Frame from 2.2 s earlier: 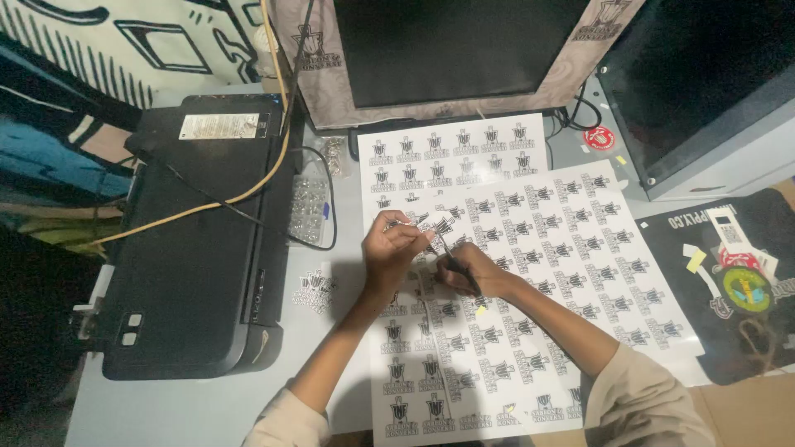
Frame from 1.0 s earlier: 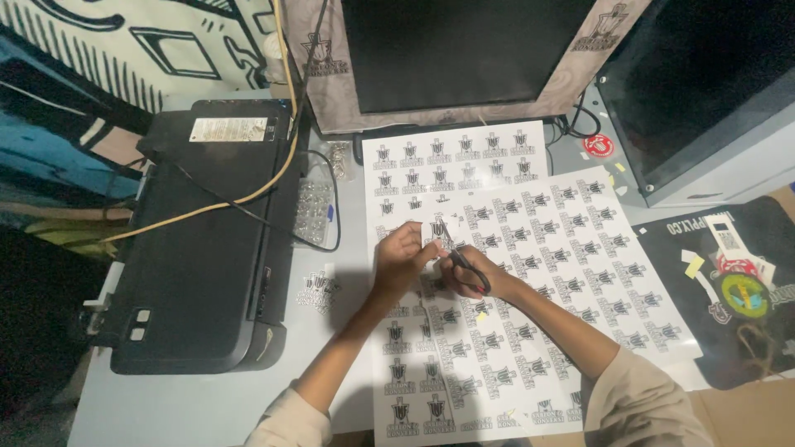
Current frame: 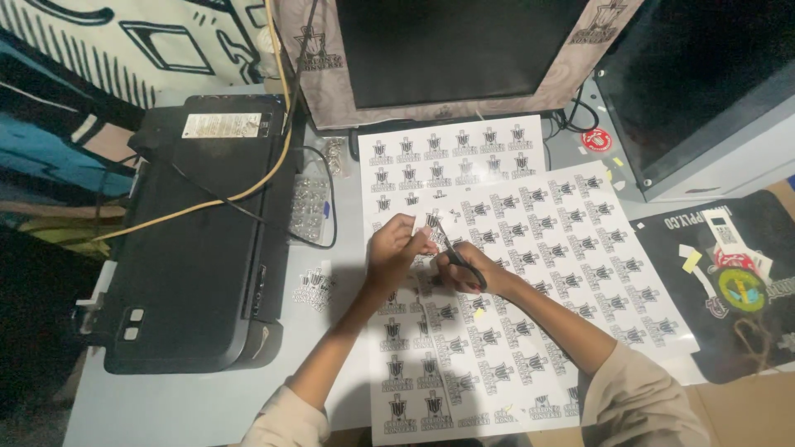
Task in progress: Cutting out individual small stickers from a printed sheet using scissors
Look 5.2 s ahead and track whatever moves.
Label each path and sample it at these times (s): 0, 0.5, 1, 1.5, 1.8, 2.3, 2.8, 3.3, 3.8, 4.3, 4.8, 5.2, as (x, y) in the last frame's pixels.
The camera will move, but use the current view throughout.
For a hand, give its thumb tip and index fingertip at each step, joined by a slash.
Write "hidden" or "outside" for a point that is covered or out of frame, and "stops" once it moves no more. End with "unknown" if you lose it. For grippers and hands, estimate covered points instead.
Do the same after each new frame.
left hand: (428, 231)/(427, 228) (433, 240)/(430, 242) (431, 241)/(431, 244) (431, 243)/(430, 247) (430, 242)/(430, 245) (432, 238)/(431, 242) (436, 239)/(436, 245) (433, 238)/(434, 245) (437, 237)/(435, 248) (438, 243)/(436, 251) stops

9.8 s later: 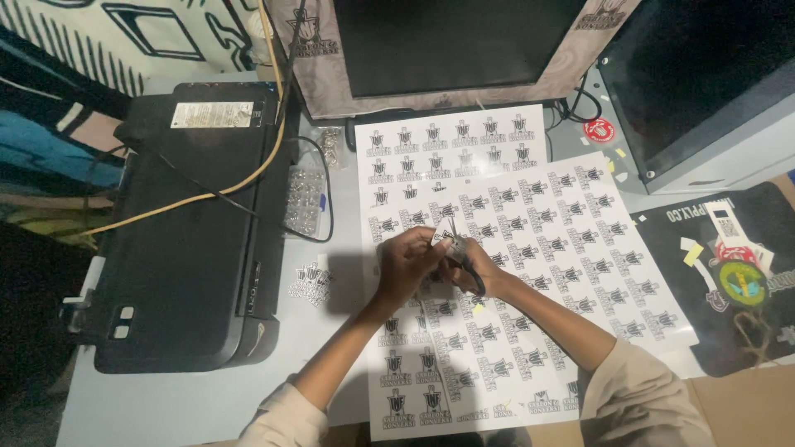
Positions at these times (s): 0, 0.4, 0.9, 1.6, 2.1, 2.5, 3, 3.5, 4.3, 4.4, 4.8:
left hand: (442, 244)/(442, 242) (444, 246)/(444, 243) (444, 241)/(444, 240) (434, 236)/(430, 234) (434, 238)/(430, 234) (432, 234)/(429, 232) (432, 237)/(429, 232) (434, 237)/(430, 234) (438, 240)/(435, 238) stops

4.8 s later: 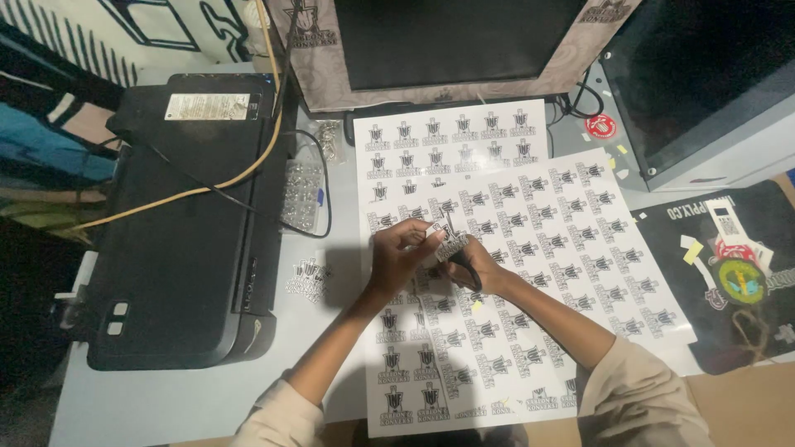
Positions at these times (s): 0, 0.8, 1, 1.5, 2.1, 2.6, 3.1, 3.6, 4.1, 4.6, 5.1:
black-handled scissors: (457, 252) (455, 253) (454, 254) (453, 252) (454, 253) (453, 251) (454, 246) (476, 223) (482, 213) stops
small logo sticker: (445, 238) (444, 237) (442, 237) (441, 240) (440, 244) (437, 246) (433, 241) (431, 233) (433, 227) (433, 232) (436, 237)
left hand: (440, 237)/(436, 234) (437, 234)/(433, 235) (433, 231)/(430, 231) (436, 236)/(431, 236) (435, 240)/(434, 242) (432, 243)/(429, 245) (430, 240)/(426, 242) (425, 228)/(421, 225) (422, 225)/(421, 224) (423, 232)/(418, 231) (429, 239)/(432, 225)
right hand: (445, 270)/(449, 277) (441, 268)/(451, 279) (438, 271)/(450, 282) (439, 267)/(445, 280) (441, 272)/(455, 288) (439, 269)/(460, 286) (435, 266)/(468, 285) (441, 228)/(441, 237) (444, 216)/(443, 214) (447, 218)/(444, 217) (446, 225)/(443, 223)

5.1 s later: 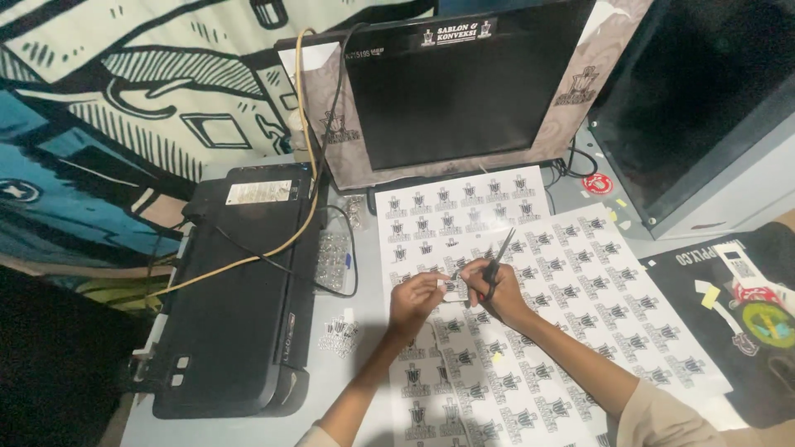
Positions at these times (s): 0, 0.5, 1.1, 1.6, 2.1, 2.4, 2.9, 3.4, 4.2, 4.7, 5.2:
black-handled scissors: (493, 267) (485, 275) (491, 271) (488, 270) (488, 272) (487, 270) (481, 273) (475, 272) (477, 283) (463, 306) (462, 307)
small logo sticker: (452, 288) (442, 284) (450, 284) (444, 281) (446, 284) (444, 281) (442, 276) (432, 272) (428, 271) (439, 277) (440, 278)
left hand: (446, 290)/(448, 277) (435, 279)/(430, 274) (446, 291)/(443, 280) (444, 288)/(437, 287) (442, 289)/(436, 286) (443, 288)/(432, 283) (434, 277)/(434, 271) (431, 279)/(423, 262) (426, 275)/(424, 268) (441, 284)/(432, 278) (445, 287)/(437, 278)
right hand: (461, 277)/(458, 275) (453, 285)/(452, 289) (460, 278)/(455, 278) (455, 281)/(454, 278) (453, 278)/(451, 275) (453, 277)/(451, 274) (453, 284)/(448, 276) (448, 292)/(446, 275) (473, 293)/(466, 303) (465, 334)/(466, 333) (460, 333)/(468, 329)

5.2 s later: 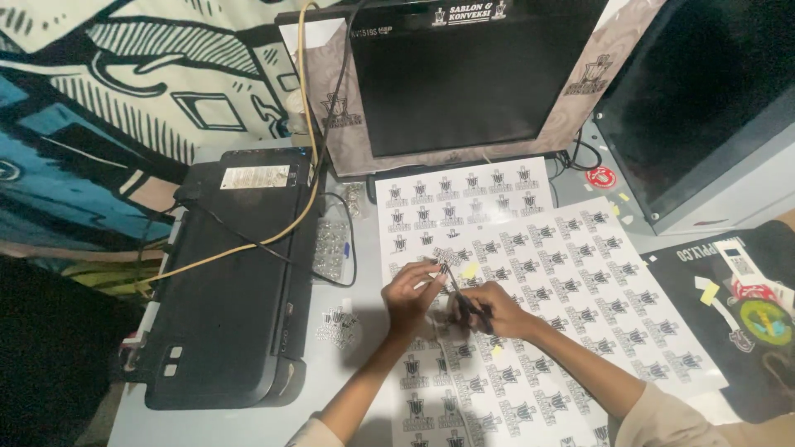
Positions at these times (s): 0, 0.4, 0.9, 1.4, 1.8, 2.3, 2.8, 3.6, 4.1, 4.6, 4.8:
left hand: (444, 279)/(437, 270) (445, 280)/(428, 274) stops

